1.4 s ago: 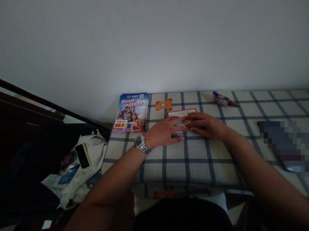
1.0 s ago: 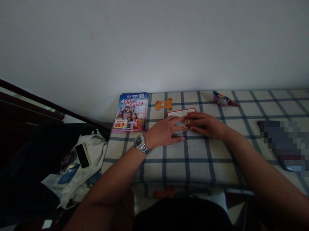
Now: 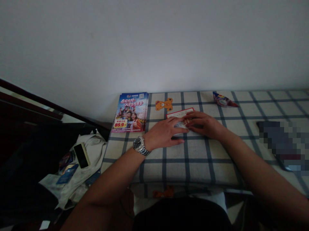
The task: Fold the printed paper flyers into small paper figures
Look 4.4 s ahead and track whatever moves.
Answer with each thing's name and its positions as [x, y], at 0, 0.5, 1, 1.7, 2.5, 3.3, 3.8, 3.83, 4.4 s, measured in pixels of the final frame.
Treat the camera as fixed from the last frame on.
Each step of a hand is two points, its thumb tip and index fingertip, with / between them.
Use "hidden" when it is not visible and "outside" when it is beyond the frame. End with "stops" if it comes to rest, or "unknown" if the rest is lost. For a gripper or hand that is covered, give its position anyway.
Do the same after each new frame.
right hand: [190, 128]/[186, 127] [189, 127]/[188, 126] [190, 126]/[190, 128] [190, 127]/[191, 128] [192, 120]/[192, 121] [199, 111]/[199, 113] [195, 113]/[196, 114] [195, 113]/[196, 114] [193, 118]/[193, 117]

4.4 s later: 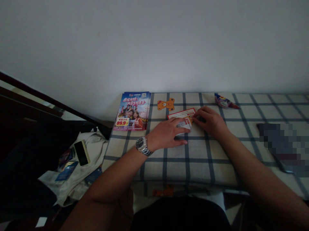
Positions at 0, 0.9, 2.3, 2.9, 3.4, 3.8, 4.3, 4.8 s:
left hand: [186, 143]/[190, 132] [184, 140]/[187, 131] [181, 135]/[185, 128] [178, 133]/[184, 131] [181, 131]/[183, 131] [182, 128]/[184, 126] [180, 124]/[180, 117] [179, 123]/[177, 122]
right hand: [194, 118]/[193, 117] [190, 129]/[189, 123] [190, 127]/[187, 123] [190, 127]/[187, 125] [189, 127]/[187, 124] [189, 128]/[187, 124] [187, 130]/[183, 127] [188, 130]/[183, 127]

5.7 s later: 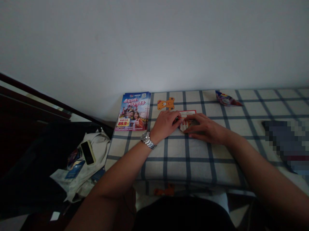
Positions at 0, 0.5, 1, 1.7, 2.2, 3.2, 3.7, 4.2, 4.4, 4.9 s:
left hand: [182, 121]/[180, 119] [182, 120]/[180, 118] [182, 121]/[181, 117] [183, 123]/[183, 120] [183, 129]/[187, 123] [183, 130]/[189, 121] [183, 130]/[188, 121] [182, 131]/[188, 124] [181, 131]/[187, 124] [182, 134]/[190, 126]
right hand: [191, 136]/[184, 133] [192, 135]/[186, 134] [191, 135]/[183, 133] [192, 132]/[185, 131] [193, 130]/[186, 127] [194, 125]/[188, 124] [194, 125]/[188, 123] stops

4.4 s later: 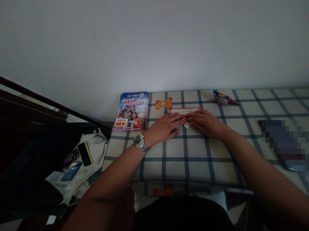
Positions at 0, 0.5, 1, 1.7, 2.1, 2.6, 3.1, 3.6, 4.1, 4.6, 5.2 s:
left hand: [180, 131]/[186, 123] [180, 134]/[188, 126] [181, 136]/[188, 129] [180, 135]/[188, 129] [181, 136]/[188, 130] [181, 134]/[187, 130] [179, 133]/[186, 128] [179, 133]/[186, 128] [177, 129]/[186, 128] [175, 128]/[183, 125] [168, 121]/[178, 119]
right hand: [192, 124]/[185, 121] [192, 124]/[184, 121] [191, 124]/[184, 122] [191, 125]/[184, 121] [191, 125]/[183, 120] [190, 125]/[185, 122] [187, 127]/[185, 122] stops

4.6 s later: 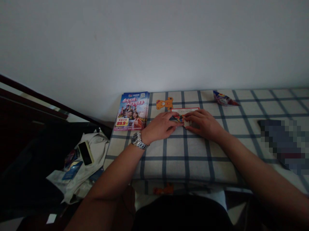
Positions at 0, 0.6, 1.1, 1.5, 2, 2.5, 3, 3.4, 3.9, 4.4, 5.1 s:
left hand: [176, 127]/[183, 125] [168, 121]/[178, 119] [166, 119]/[175, 117] [165, 118]/[173, 115] [168, 118]/[173, 116] [167, 116]/[171, 114] [180, 130]/[185, 124] [182, 133]/[189, 125] [183, 135]/[189, 125] [183, 135]/[188, 125] [184, 131]/[187, 123]
right hand: [187, 128]/[185, 121] [187, 127]/[184, 121] [187, 127]/[183, 121] [186, 127]/[183, 121] [186, 127]/[183, 121] [186, 127]/[184, 121] [187, 126]/[183, 120] [190, 123]/[189, 123] [194, 117]/[194, 117] [199, 111]/[199, 113] [196, 116]/[196, 117]

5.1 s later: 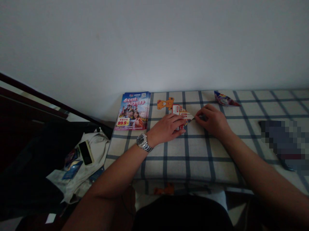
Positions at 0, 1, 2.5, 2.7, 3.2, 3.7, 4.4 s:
right hand: [196, 116]/[197, 117] [195, 114]/[195, 115] [190, 130]/[192, 118] [190, 130]/[192, 118] [189, 130]/[191, 118] [188, 133]/[192, 117] [191, 125]/[190, 120]

